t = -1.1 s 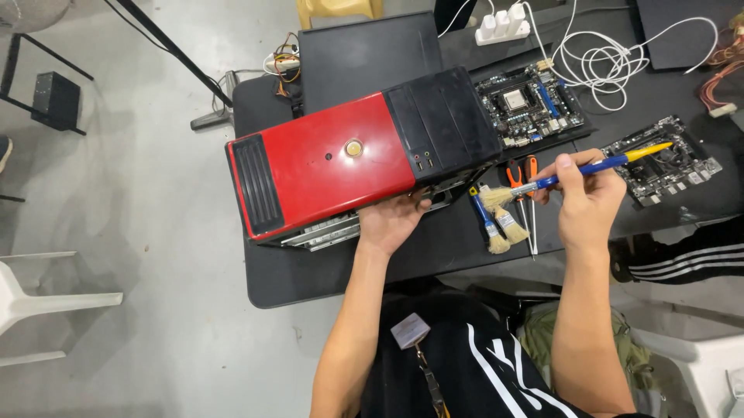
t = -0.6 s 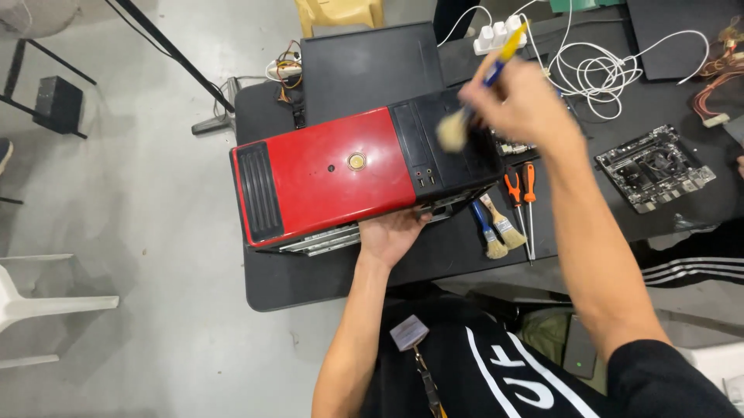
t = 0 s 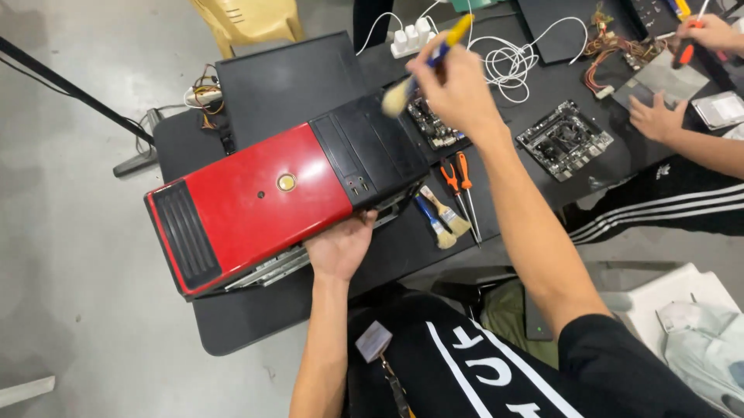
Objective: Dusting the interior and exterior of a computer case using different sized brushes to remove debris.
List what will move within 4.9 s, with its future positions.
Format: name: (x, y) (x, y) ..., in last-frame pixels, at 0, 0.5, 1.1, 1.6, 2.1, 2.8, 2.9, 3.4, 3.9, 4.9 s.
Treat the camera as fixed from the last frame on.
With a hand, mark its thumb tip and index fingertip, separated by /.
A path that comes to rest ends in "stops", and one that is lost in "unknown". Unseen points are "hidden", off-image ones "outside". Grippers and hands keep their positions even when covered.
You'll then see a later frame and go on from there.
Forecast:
red and black computer case: (291, 190) (307, 214) (301, 215) (304, 206) (305, 203) (313, 214) (312, 207) (309, 212) (308, 207) (313, 231)
long paintbrush with blue and yellow handle: (428, 64) (447, 95) (437, 140) (471, 73) (491, 131) (410, 135) (412, 130) (432, 144) (432, 135) (438, 139)
left hand: (315, 205)/(335, 194) (322, 249)/(341, 238) (381, 175)/(364, 135) (392, 177)/(378, 120) (365, 275)/(371, 274) (328, 225)/(341, 218) (328, 225)/(343, 216) (302, 226)/(331, 205) (302, 227)/(330, 202) (313, 250)/(343, 228)
right hand: (406, 74)/(411, 83) (423, 92)/(432, 101) (423, 134)/(423, 134) (458, 76)/(458, 88) (460, 139)/(478, 153) (396, 134)/(415, 149) (396, 132)/(414, 149) (398, 172)/(408, 129) (399, 167)/(411, 130) (408, 162)/(435, 150)

